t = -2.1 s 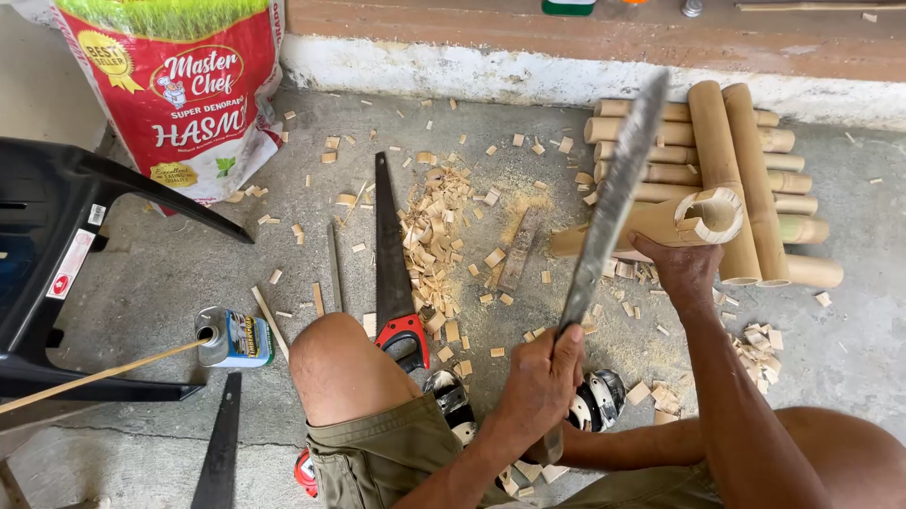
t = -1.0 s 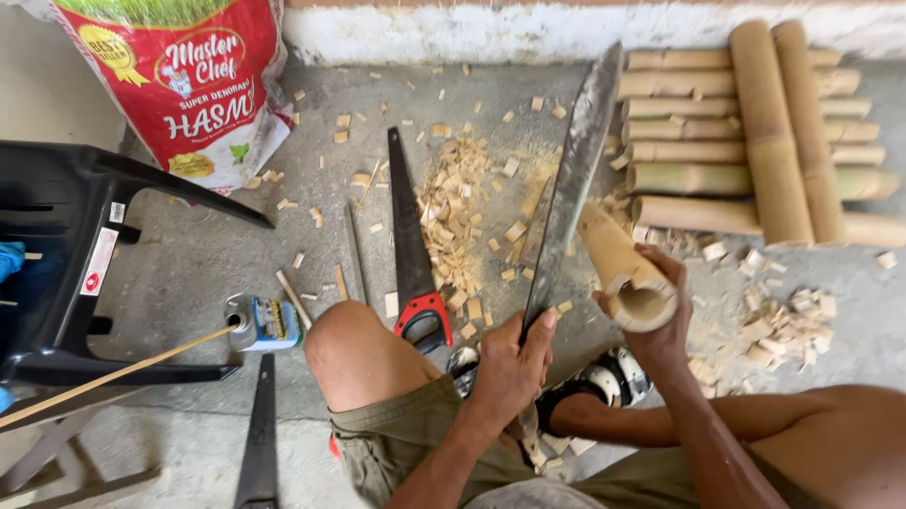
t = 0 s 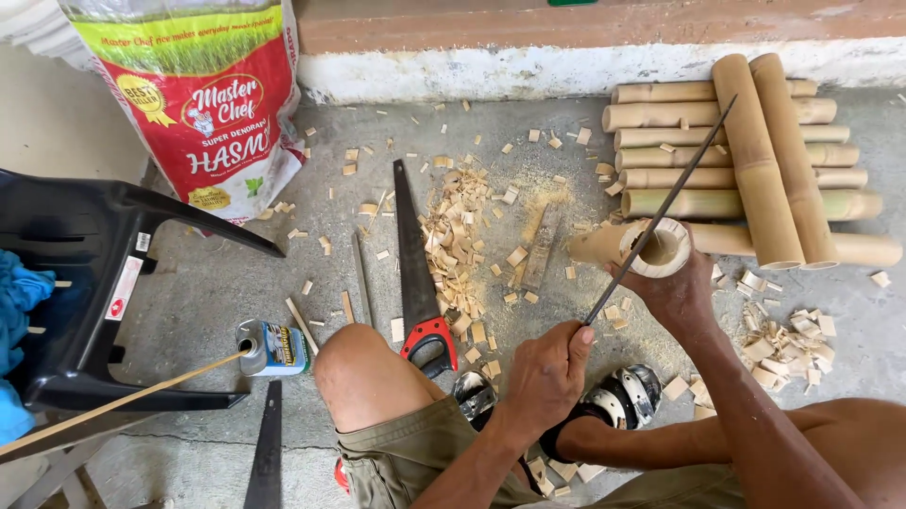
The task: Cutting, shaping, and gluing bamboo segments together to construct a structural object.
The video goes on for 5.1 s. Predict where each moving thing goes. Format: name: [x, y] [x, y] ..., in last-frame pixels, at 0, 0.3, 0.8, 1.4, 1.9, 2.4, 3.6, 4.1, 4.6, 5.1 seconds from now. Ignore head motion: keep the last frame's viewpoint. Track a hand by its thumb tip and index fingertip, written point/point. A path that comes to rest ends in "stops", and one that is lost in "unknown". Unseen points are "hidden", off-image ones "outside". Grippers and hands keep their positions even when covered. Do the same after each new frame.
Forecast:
machete with long steel blade: [636, 252] [657, 241] [669, 236] [644, 254] [638, 254] [650, 252] [633, 274] [616, 306] stops
notched bamboo segment: [630, 247] [634, 246] [634, 249] [635, 251] [637, 250] [636, 249] [651, 262] [646, 249] [650, 247] [655, 236]
left hand: [589, 332]/[584, 343] [601, 329]/[595, 325] [612, 334]/[603, 331] [603, 335]/[595, 354] [598, 330]/[589, 346] [610, 325]/[598, 338] [594, 332]/[610, 365] [585, 346]/[601, 386] [579, 349]/[595, 393] [574, 347]/[596, 386]
right hand: [606, 271]/[646, 231] [610, 269]/[650, 230] [609, 272]/[648, 236] [612, 276]/[652, 236] [615, 273]/[648, 243] [615, 273]/[654, 234] [635, 284]/[652, 267] [634, 262]/[660, 234] [633, 261]/[653, 234] [641, 251]/[657, 229]

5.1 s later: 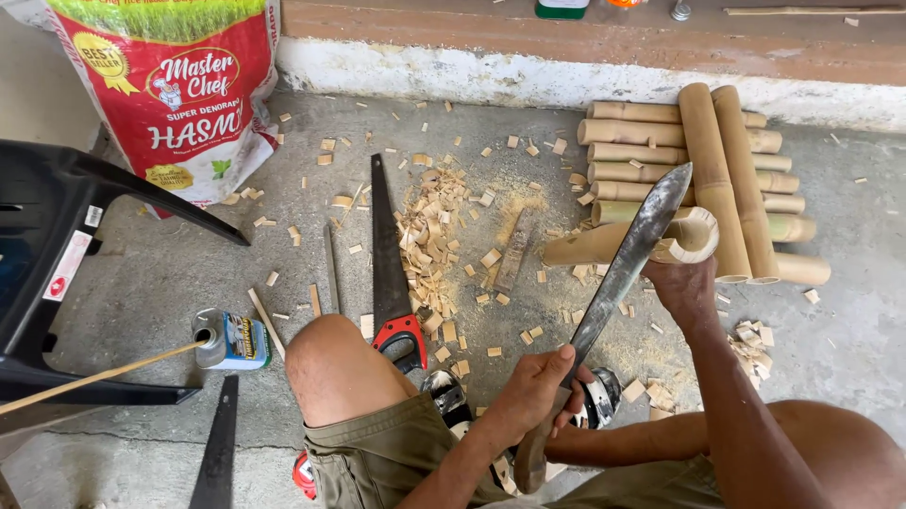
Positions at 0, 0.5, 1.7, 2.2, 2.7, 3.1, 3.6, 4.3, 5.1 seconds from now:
machete with long steel blade: [602, 308] [658, 258] [631, 263] [633, 274] [645, 264] [579, 280] [628, 297] [574, 292] [497, 321]
notched bamboo segment: [648, 242] [635, 248] [630, 256] [631, 254] [637, 249] [665, 247] [669, 247] [661, 245] [650, 244]
left hand: [566, 347]/[585, 386] [608, 327]/[600, 341] [603, 323]/[584, 349] [610, 321]/[588, 346] [619, 316]/[606, 342] [557, 327]/[574, 364] [593, 343]/[606, 386] [554, 336]/[574, 375] [516, 384]/[518, 372]
right hand: [630, 259]/[645, 238] [618, 270]/[624, 254] [606, 273]/[636, 243] [665, 132]/[668, 97] [623, 267]/[657, 239] [655, 259]/[680, 242] [643, 260]/[661, 243] [641, 262]/[661, 243] [640, 231]/[682, 221]

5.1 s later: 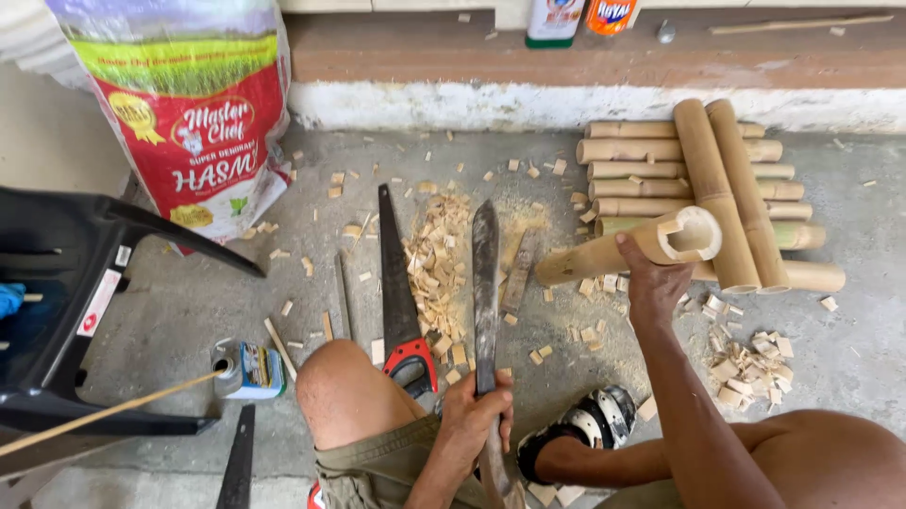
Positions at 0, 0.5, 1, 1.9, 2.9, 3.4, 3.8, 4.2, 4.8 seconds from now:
machete with long steel blade: [486, 332] [489, 340] [541, 302] [651, 228] [612, 251] [606, 260] [612, 253] [608, 255] [624, 250]
notched bamboo segment: [631, 250] [580, 231] [603, 232] [598, 245] [602, 249] stops
left hand: [506, 394]/[508, 382] [502, 401]/[503, 396] [533, 365]/[533, 382] [595, 337]/[593, 327] [578, 330]/[578, 337] [577, 325]/[570, 346] [580, 332]/[574, 351] [581, 325]/[569, 346] [585, 327]/[580, 340]
right hand: [620, 238]/[661, 227] [568, 247]/[589, 213] [578, 246]/[626, 212] [576, 264]/[602, 239] [580, 269]/[610, 239] [578, 270]/[603, 248] [577, 271]/[611, 241] stops

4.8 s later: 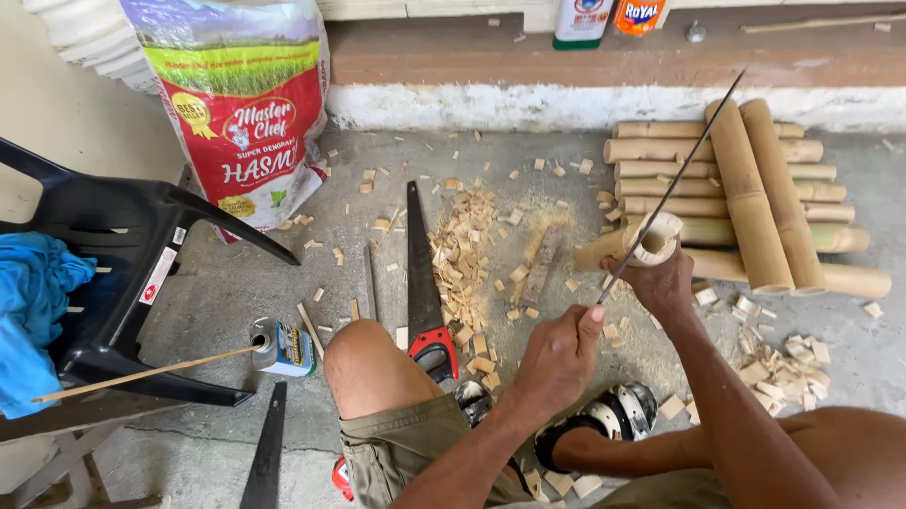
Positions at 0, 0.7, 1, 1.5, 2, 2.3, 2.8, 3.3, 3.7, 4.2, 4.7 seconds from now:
machete with long steel blade: [640, 238] [645, 241] [632, 250] [610, 286] [614, 258] [616, 280] [612, 284] [594, 270] [606, 276] [604, 304] [594, 271]
notched bamboo segment: [628, 246] [631, 247] [630, 244] [641, 258] [640, 245] [659, 238] [666, 234] [654, 231] [662, 229] [661, 237] [649, 240]
left hand: [599, 311]/[596, 326] [610, 312]/[608, 331] [604, 306]/[588, 331] [586, 312]/[600, 354] [588, 315]/[607, 343] [585, 323]/[602, 360] [581, 323]/[599, 365] [568, 317]/[596, 357] [576, 319]/[597, 359] [576, 336]/[591, 384] [574, 323]/[598, 363]
right hand: [604, 263]/[634, 238] [609, 264]/[632, 240] [606, 261]/[632, 239] [619, 280]/[639, 251] [626, 261]/[645, 241] [651, 266]/[649, 255] [654, 254]/[646, 245] [652, 250]/[640, 241] [645, 246]/[643, 237] [635, 251]/[657, 231] [626, 260]/[653, 235]

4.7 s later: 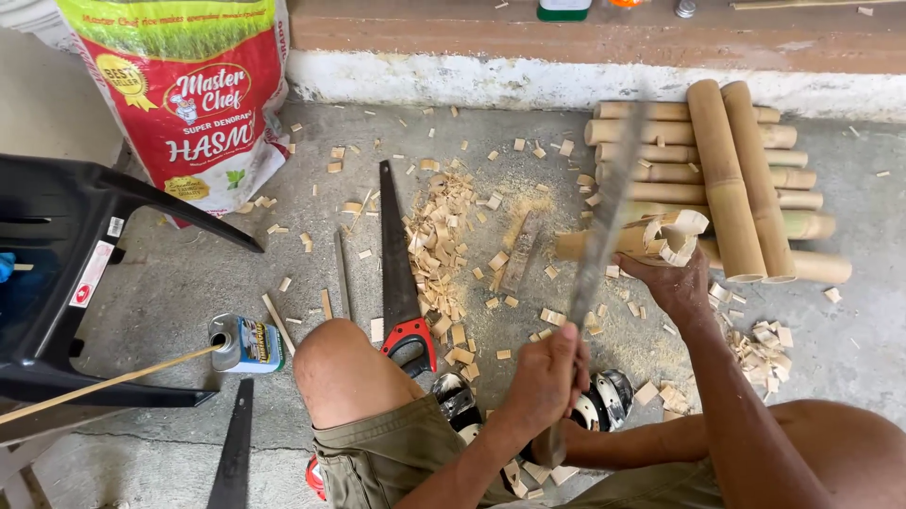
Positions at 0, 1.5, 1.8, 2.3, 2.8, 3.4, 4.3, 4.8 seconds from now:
machete with long steel blade: [587, 276] [686, 237] [627, 253] [665, 240] [648, 248] [652, 243] [638, 254] [597, 247]
left hand: [567, 331]/[589, 371] [625, 322]/[620, 331] [591, 314]/[592, 353] [617, 322]/[606, 336] [609, 313]/[593, 336] [615, 304]/[595, 335] [616, 323]/[592, 346] [588, 316]/[587, 342]
right hand: [614, 261]/[641, 236] [603, 262]/[634, 236] [603, 266]/[633, 243] [603, 263]/[630, 238] [608, 267]/[645, 236] [671, 257]/[678, 233] [635, 269]/[658, 222] [624, 254]/[643, 233]

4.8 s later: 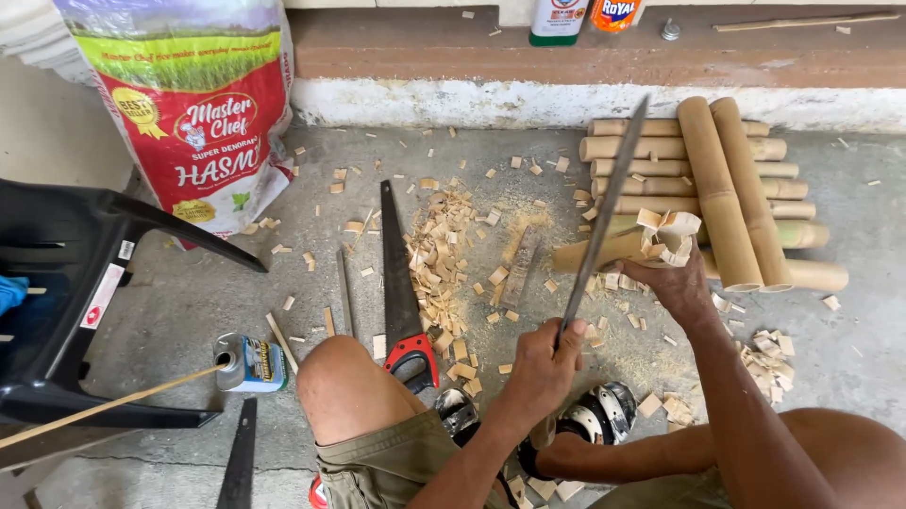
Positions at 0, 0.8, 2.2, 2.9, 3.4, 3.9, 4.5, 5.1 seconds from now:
machete with long steel blade: [589, 259] [589, 280] [584, 276] [599, 325] [594, 327] [635, 261] [643, 252] [644, 252]
notched bamboo segment: [628, 247] [634, 247] [636, 247] [647, 243] [643, 239] [626, 252] stops
left hand: [581, 327]/[581, 353] [569, 343]/[586, 369] [564, 347]/[585, 375] [580, 355]/[591, 395] [572, 354]/[585, 391] [593, 332]/[588, 347] [604, 321]/[596, 337] [608, 316]/[594, 337]
right hand: [618, 266]/[637, 245] [626, 270]/[642, 245] [628, 267]/[650, 231] [643, 260]/[641, 246] [646, 260]/[643, 248] [607, 273]/[645, 241] stops

